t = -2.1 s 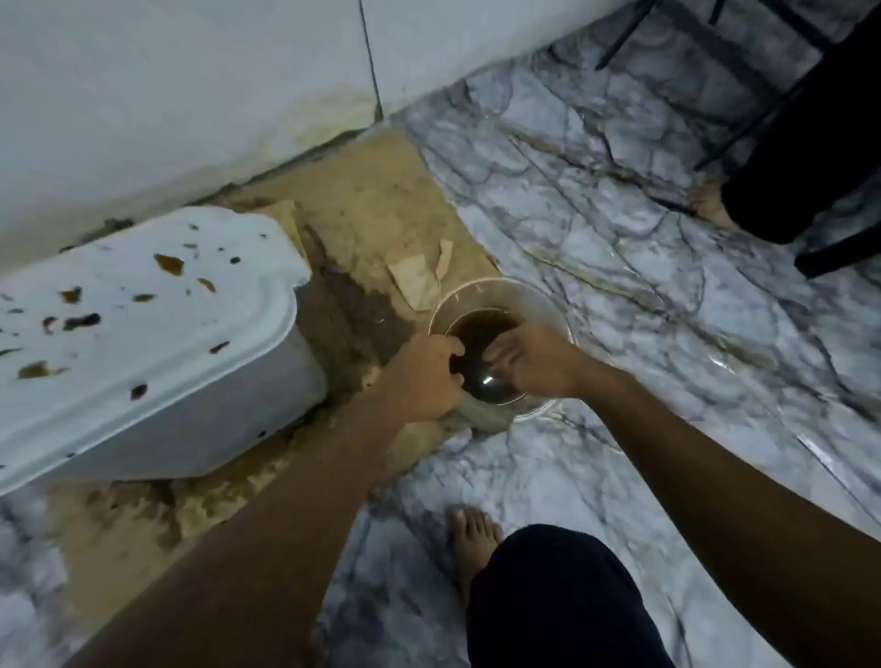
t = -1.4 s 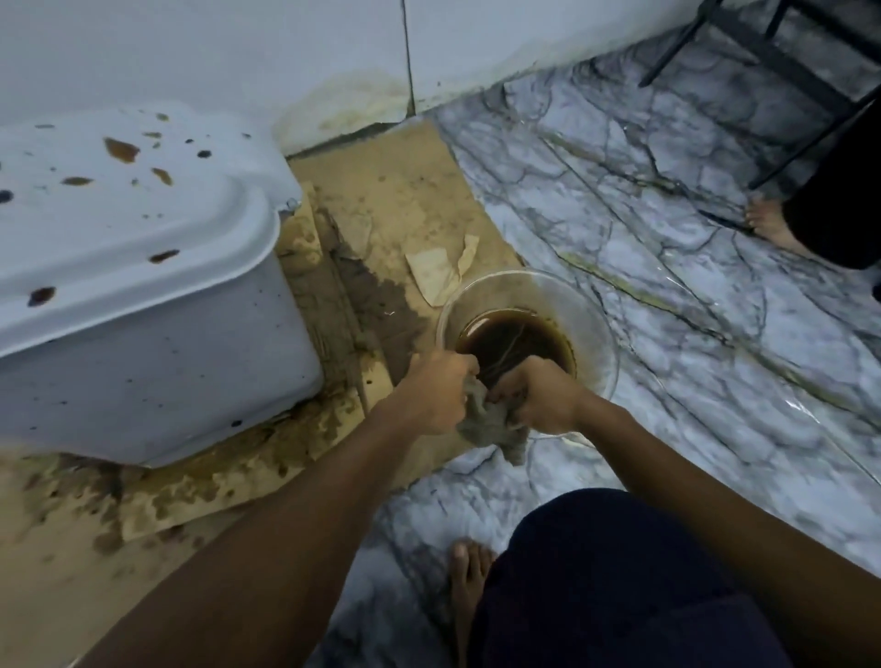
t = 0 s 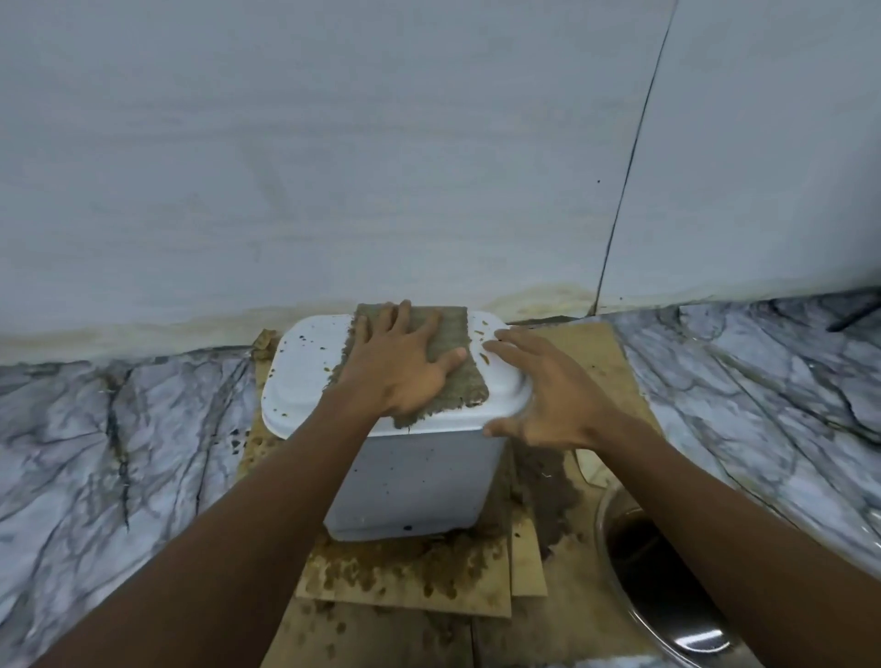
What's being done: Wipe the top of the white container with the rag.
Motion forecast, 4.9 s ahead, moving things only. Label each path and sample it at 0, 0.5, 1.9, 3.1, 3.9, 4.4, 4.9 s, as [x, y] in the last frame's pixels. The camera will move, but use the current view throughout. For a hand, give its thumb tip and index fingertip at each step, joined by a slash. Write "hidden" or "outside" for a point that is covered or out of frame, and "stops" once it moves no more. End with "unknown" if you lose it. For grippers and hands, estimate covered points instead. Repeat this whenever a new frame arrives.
grey-green rag: [413, 361] [406, 374] [400, 386] [406, 366] [424, 362] [456, 379] [462, 364]
left hand: [461, 344]/[437, 304] [445, 366]/[435, 325] [443, 380]/[438, 333] [447, 345]/[431, 309] [468, 341]/[450, 305] [501, 376]/[504, 333] [513, 344]/[507, 312]
right hand: [476, 427]/[484, 335] [476, 430]/[482, 341] [473, 428]/[482, 340] [474, 430]/[485, 339] [474, 428]/[498, 322] [503, 430]/[518, 334] [517, 438]/[542, 347]

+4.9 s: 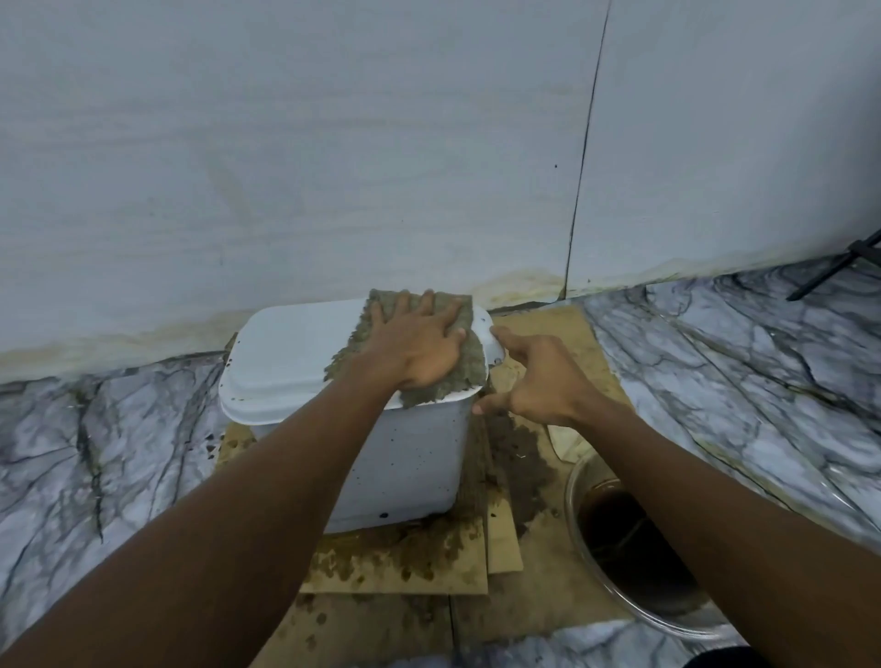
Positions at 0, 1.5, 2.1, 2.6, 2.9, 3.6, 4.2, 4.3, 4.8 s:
grey-green rag: [413, 344] [303, 377] [335, 376] [383, 367] [328, 376] [331, 376] [357, 379] [317, 383] [320, 372]
left hand: [464, 322]/[459, 294] [337, 381]/[340, 331] [380, 375]/[381, 322] [441, 369]/[436, 316] [368, 378]/[376, 324] [371, 378]/[377, 323] [408, 397]/[407, 336] [362, 403]/[358, 338] [375, 356]/[371, 314]
right hand: [471, 413]/[495, 325] [442, 397]/[451, 323] [449, 394]/[453, 326] [451, 398]/[457, 328] [449, 395]/[453, 325] [453, 394]/[452, 326] [451, 392]/[455, 325] [450, 392]/[452, 324] [395, 396]/[396, 324]

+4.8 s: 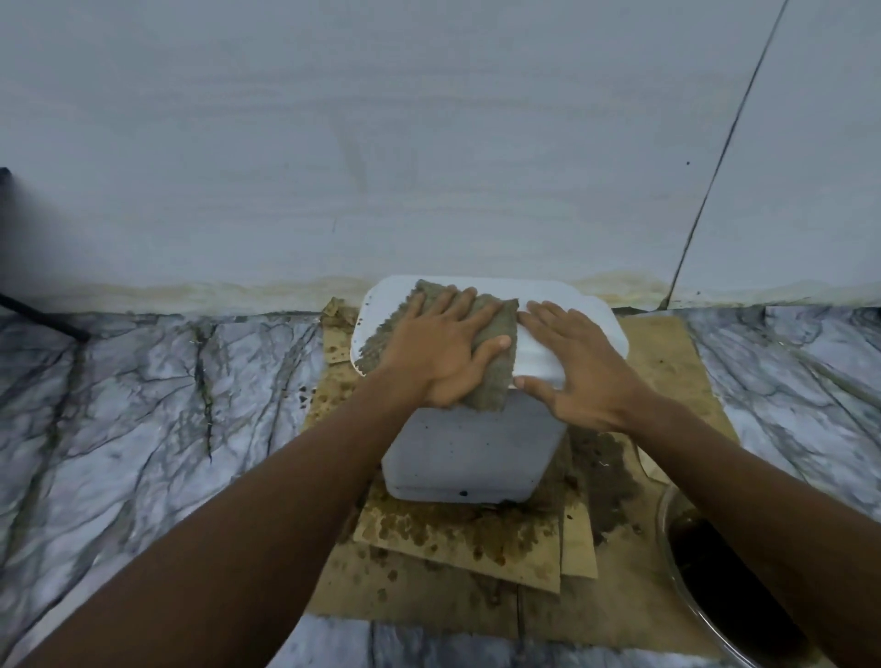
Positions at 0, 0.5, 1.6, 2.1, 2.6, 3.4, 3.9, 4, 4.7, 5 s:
grey-green rag: [443, 342] [409, 347] [421, 327] [419, 342] [400, 337] [404, 310] [402, 355] [401, 352] [420, 332] [402, 321]
left hand: [503, 334]/[498, 292] [448, 332]/[432, 292] [453, 298]/[443, 270] [471, 324]/[458, 286] [415, 302]/[391, 276] [433, 283]/[409, 259] [431, 344]/[382, 315] [430, 341]/[385, 307] [475, 319]/[460, 279] [440, 299]/[421, 268]
right hand: [516, 376]/[521, 305] [495, 378]/[513, 304] [479, 376]/[487, 290] [483, 379]/[492, 294] [477, 376]/[486, 288] [474, 377]/[484, 288] [483, 378]/[493, 293] [483, 375]/[493, 291] [480, 374]/[491, 289] [474, 373]/[488, 288]

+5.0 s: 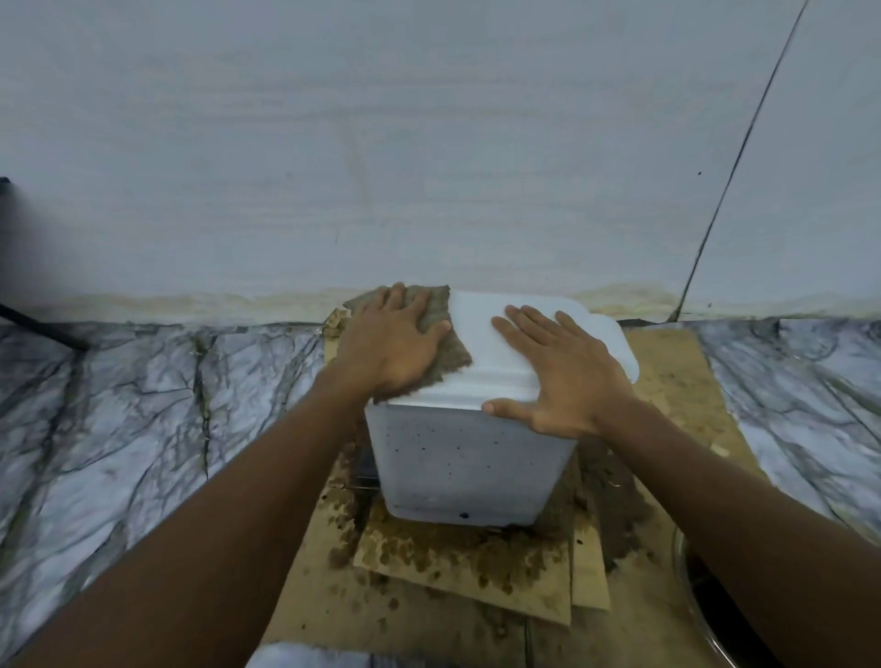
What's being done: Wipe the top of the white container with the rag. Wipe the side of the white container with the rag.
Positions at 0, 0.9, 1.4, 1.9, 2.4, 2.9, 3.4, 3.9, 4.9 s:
grey-green rag: [406, 339] [412, 370] [427, 369] [492, 373] [408, 354] [446, 357] [412, 366] [411, 321] [448, 341]
white lidded plastic container: [482, 405] [482, 405] [482, 405] [482, 405] [482, 405] [482, 405] [482, 405] [468, 383] [471, 367]
left hand: [446, 316]/[426, 284] [453, 374]/[436, 332] [476, 371]/[461, 327] [548, 376]/[525, 336] [456, 364]/[438, 314] [510, 367]/[496, 313] [470, 364]/[448, 326] [453, 320]/[436, 285] [490, 347]/[472, 302]
right hand: [482, 397]/[497, 305] [489, 394]/[501, 306] [511, 404]/[513, 307] [569, 415]/[570, 315] [558, 412]/[561, 315] [559, 412]/[563, 318] [515, 407]/[532, 309] [496, 337]/[511, 281] [514, 299]/[523, 263]

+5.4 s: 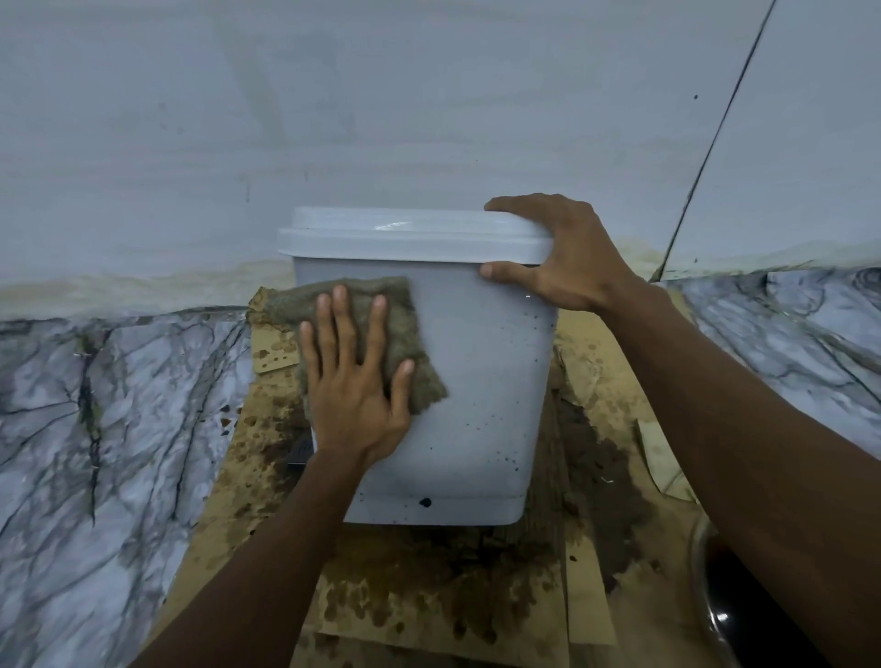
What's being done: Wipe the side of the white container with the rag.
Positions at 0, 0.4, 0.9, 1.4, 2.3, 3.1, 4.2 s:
grey-green rag: [358, 344] [441, 347] [469, 332] [431, 350] [458, 385] [478, 469] [445, 429]
left hand: [405, 353]/[370, 294] [494, 368]/[483, 305] [531, 340]/[510, 275] [484, 360]/[468, 299] [514, 392]/[498, 334] [521, 498]/[528, 445] [490, 449]/[491, 393]
right hand: [484, 261]/[488, 211] [497, 251]/[498, 212] [494, 246]/[490, 212] [490, 246]/[484, 209] [491, 245]/[486, 212] [489, 243]/[486, 209] [484, 241]/[485, 205]

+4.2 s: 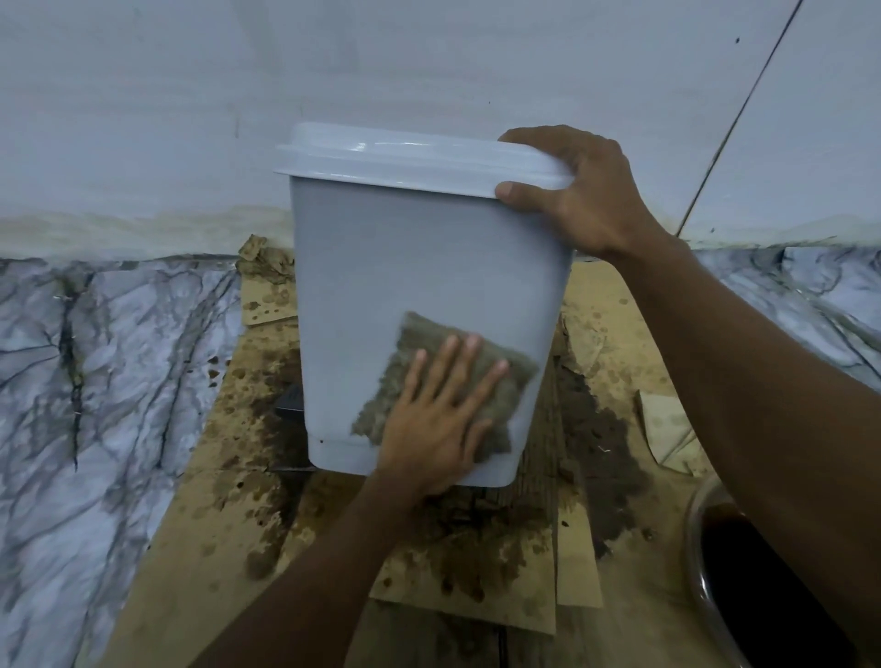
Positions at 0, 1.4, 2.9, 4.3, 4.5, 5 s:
grey-green rag: [443, 388] [372, 263] [443, 320] [377, 345] [355, 307] [334, 205]
white lidded plastic container: [424, 306] [427, 304] [430, 309] [430, 314] [428, 322] [422, 355]
left hand: [489, 411]/[494, 352] [432, 221]/[358, 184] [511, 342]/[504, 274] [434, 348]/[399, 282] [381, 274]/[328, 229] [455, 154]/[437, 107]
right hand: [499, 178]/[502, 139] [503, 179]/[504, 139] [507, 184]/[510, 144] [511, 194]/[514, 145] [512, 203]/[518, 153] [516, 277]/[522, 192]

